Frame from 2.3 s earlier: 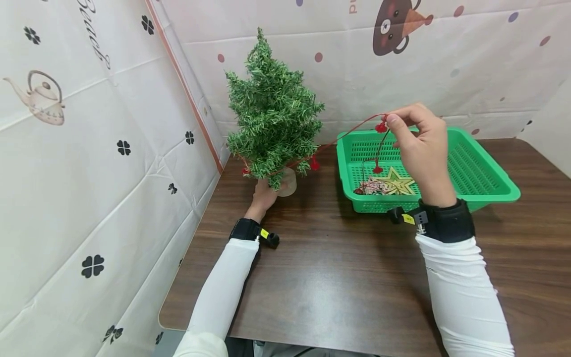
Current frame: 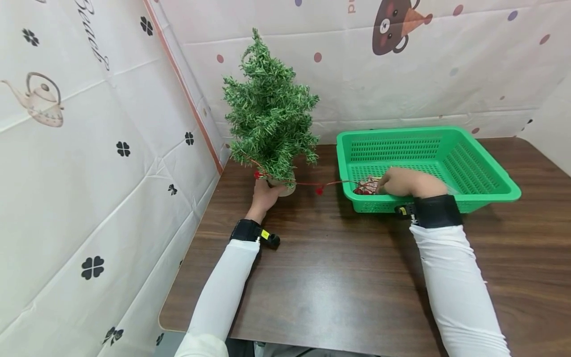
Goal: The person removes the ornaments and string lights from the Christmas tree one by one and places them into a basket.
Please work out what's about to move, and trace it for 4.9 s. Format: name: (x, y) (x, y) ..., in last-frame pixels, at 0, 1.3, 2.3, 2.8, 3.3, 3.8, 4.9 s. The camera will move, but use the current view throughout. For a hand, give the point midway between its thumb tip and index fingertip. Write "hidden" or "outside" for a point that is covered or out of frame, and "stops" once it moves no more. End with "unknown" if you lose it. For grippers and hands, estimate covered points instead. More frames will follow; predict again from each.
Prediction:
red string lights: (357, 184) (304, 181) (313, 161) (328, 147) (340, 139) (347, 136) (376, 122)
right hand: (383, 189) (301, 188) (318, 164) (335, 148) (347, 139) (353, 135) (381, 119)

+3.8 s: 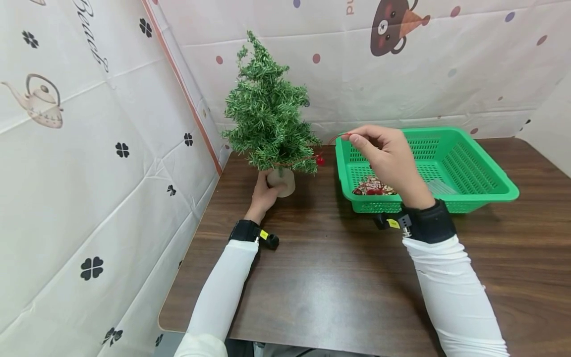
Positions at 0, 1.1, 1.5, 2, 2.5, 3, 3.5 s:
red string lights: (345, 137) (373, 123) (395, 138) (400, 141) (401, 157) (380, 187) (367, 189)
right hand: (350, 136) (379, 120) (393, 114) (409, 107) (407, 129) (393, 173) (379, 193)

